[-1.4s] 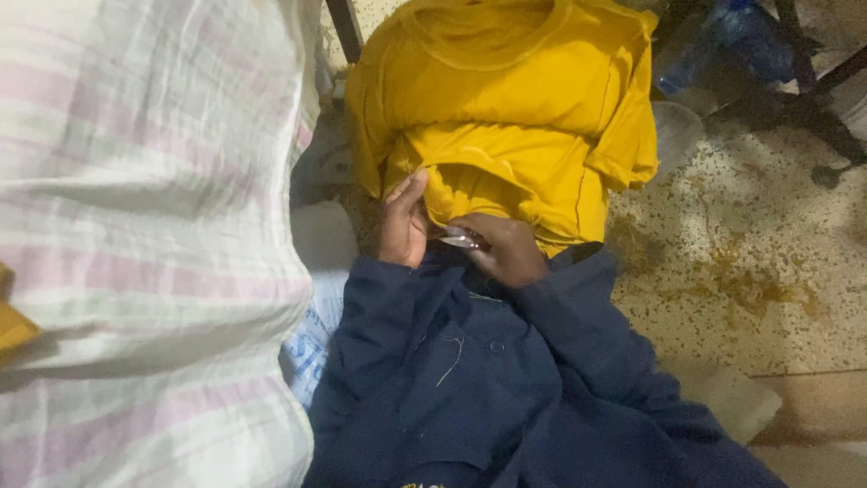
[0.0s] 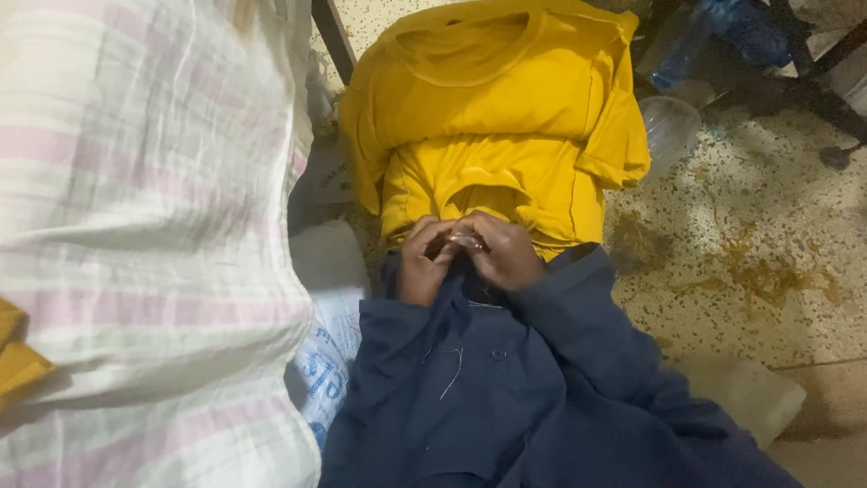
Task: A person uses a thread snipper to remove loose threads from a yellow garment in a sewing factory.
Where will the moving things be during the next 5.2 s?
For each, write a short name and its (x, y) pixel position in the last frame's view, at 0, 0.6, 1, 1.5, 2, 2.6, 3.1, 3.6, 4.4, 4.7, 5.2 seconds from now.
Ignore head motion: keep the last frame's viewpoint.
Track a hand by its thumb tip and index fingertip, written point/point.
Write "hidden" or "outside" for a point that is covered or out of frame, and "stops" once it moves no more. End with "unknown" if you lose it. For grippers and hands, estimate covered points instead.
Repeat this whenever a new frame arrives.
metal thread snipper: (466, 240) (464, 233) (469, 230) (462, 235) (470, 226) (473, 227) (472, 231) (474, 226) (465, 238) (473, 235) (478, 204)
left hand: (451, 237)/(458, 220) (422, 227)/(430, 222) (425, 232)/(429, 229) (430, 241)/(433, 241) (436, 239)/(438, 240) (435, 236)/(436, 238) (437, 239)/(439, 240) (433, 243)/(436, 244) (438, 237)/(440, 234) (438, 232)/(441, 229) (426, 232)/(432, 233)
right hand: (461, 236)/(460, 235) (460, 246)/(466, 227) (464, 244)/(470, 226) (463, 245)/(466, 236) (462, 236)/(466, 224) (465, 237)/(472, 222) (466, 239)/(469, 228) (466, 237)/(473, 222) (450, 247)/(456, 211) (456, 240)/(451, 211) (455, 206)/(461, 177)

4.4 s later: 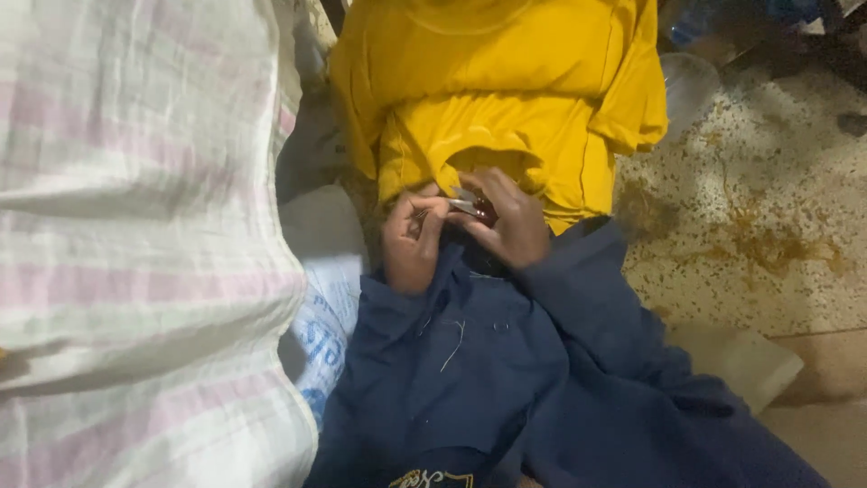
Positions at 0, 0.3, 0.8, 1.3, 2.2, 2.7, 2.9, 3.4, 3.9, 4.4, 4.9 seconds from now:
metal thread snipper: (470, 207) (479, 204) (486, 170) (471, 195) (474, 191) (458, 203) (456, 201) (471, 198) (488, 170) (483, 188) (469, 201)
left hand: (442, 206)/(443, 203) (442, 201)/(446, 197) (429, 201)/(435, 202) (419, 188)/(426, 170) (424, 186)/(428, 185) (417, 186)/(423, 192) (419, 189)/(424, 193) (346, 193)/(345, 191) (454, 190)/(462, 171) (452, 187)/(457, 187) (426, 182)/(439, 189)
right hand: (454, 217)/(462, 178) (461, 209)/(456, 178) (461, 172)/(468, 139) (439, 207)/(433, 194) (457, 208)/(454, 171) (445, 218)/(459, 198) (447, 209)/(459, 201) (452, 212)/(468, 214) (471, 182)/(481, 196) (460, 198)/(465, 205) (459, 214)/(477, 193)

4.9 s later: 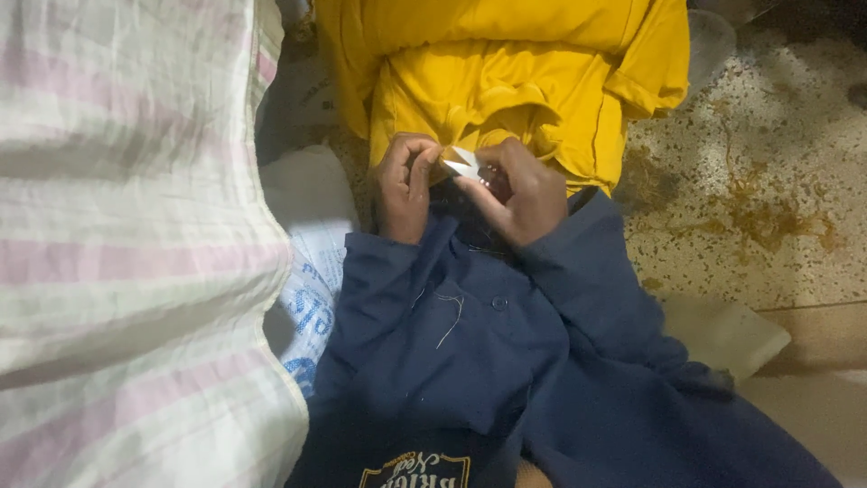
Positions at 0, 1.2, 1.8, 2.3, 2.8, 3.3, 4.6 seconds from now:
metal thread snipper: (470, 168) (505, 137) (488, 186) (592, 177) (689, 84) hidden (562, 169)
yellow T-shirt: (496, 103) (495, 103) (496, 105) (472, 94) (485, 86) outside outside
yellow T-shirt: hidden hidden hidden (493, 168) (493, 168) (493, 168) (468, 107)
left hand: (423, 145)/(437, 153) (412, 166)/(390, 137) (379, 151)/(321, 94) (316, 94)/(327, 74) (312, 50)/(317, 38) (295, 15)/(288, 6) (515, 151)/(536, 117)
right hand: (459, 182)/(479, 159) (478, 142)/(484, 147) (472, 188)/(458, 166) (576, 188)/(590, 158) (684, 74)/(681, 67) outside (542, 156)/(550, 133)

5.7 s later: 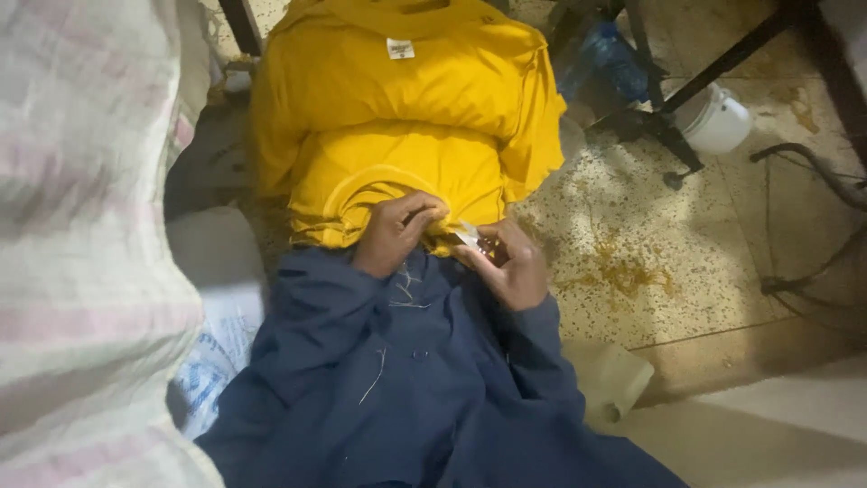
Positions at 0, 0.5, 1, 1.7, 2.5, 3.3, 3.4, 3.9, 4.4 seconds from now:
metal thread snipper: (475, 240) (472, 240) (482, 241) (462, 243) (461, 224) (461, 203) (461, 201) (476, 193) (474, 204)
left hand: (439, 208)/(449, 209) (440, 209)/(449, 208) (427, 223)/(442, 216) (426, 214)/(433, 212) (424, 211)/(433, 200) (437, 249)/(446, 243) (439, 249)/(444, 245) (409, 203)/(414, 204) (438, 228)/(436, 219)
right hand: (459, 251)/(478, 231) (457, 250)/(472, 236) (459, 246)/(479, 227) (449, 248)/(465, 234) (446, 222)/(452, 217) (436, 212)/(440, 218) (433, 209)/(440, 217) (449, 193)/(455, 213) (449, 207)/(455, 198)

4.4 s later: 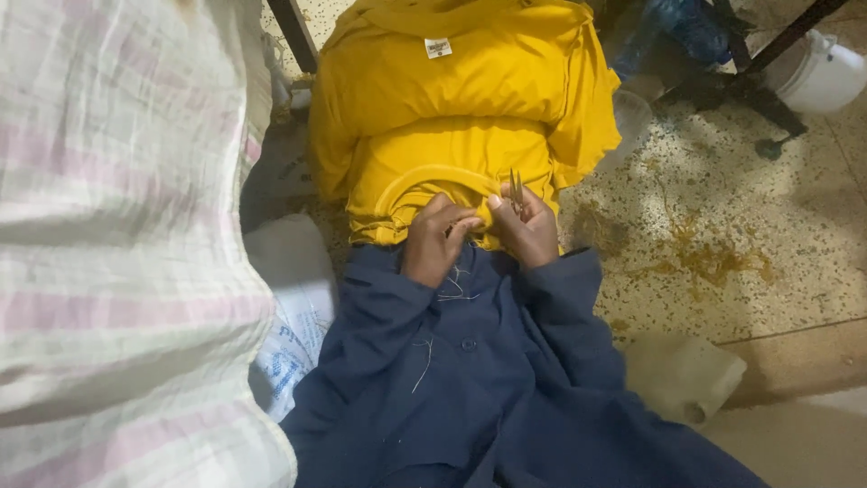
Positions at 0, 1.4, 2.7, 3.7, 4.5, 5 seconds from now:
metal thread snipper: (516, 192) (515, 230) (537, 229) (477, 225) (408, 202) (423, 207)
yellow T-shirt: (452, 168) (453, 169) (485, 183) (438, 175) stops
left hand: (480, 220)/(477, 210) (476, 222)/(474, 227) (284, 213)/(289, 214) (374, 182)/(373, 191) (351, 163)/(360, 163) (357, 160)/(367, 160)
right hand: (490, 198)/(497, 189) (505, 236)/(515, 226) (521, 230)/(532, 224) (449, 238)/(463, 212) (394, 200)/(400, 209) (407, 203)/(401, 205)

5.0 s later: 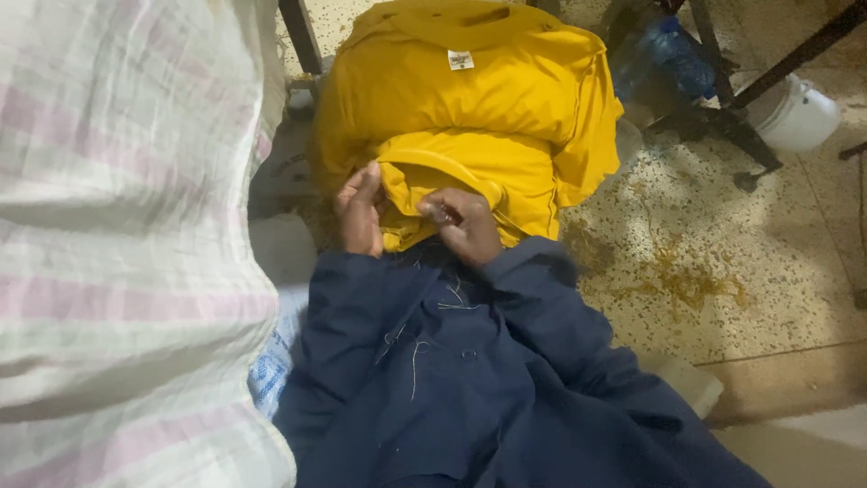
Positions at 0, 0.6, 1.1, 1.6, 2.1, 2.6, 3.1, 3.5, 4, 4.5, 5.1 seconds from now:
metal thread snipper: (442, 214) (452, 200) (446, 208) (447, 210) (448, 208) (432, 221) (425, 204) (407, 214) (408, 210) (434, 199) (424, 198)
yellow T-shirt: (465, 179) (500, 173) (519, 179) (528, 179) (532, 176) (528, 175) (484, 176) (446, 184) (460, 179) (500, 184) (516, 181)
left hand: (377, 162)/(385, 163) (405, 177)/(400, 173) (399, 189)/(394, 184) (389, 188)/(387, 185) (402, 198)/(403, 188) (404, 213)/(409, 207) (385, 194)/(385, 192) (376, 204)/(378, 204) (381, 204)/(384, 207) (382, 205)/(378, 205) (391, 205)/(387, 204)
right hand: (425, 209)/(420, 211) (442, 207)/(436, 191) (448, 216)/(435, 201) (440, 213)/(433, 207) (439, 211)/(437, 203) (433, 223)/(425, 211) (426, 216)/(432, 194) (405, 226)/(415, 210) (409, 219)/(416, 206) (426, 217)/(434, 191) (425, 209)/(416, 197)

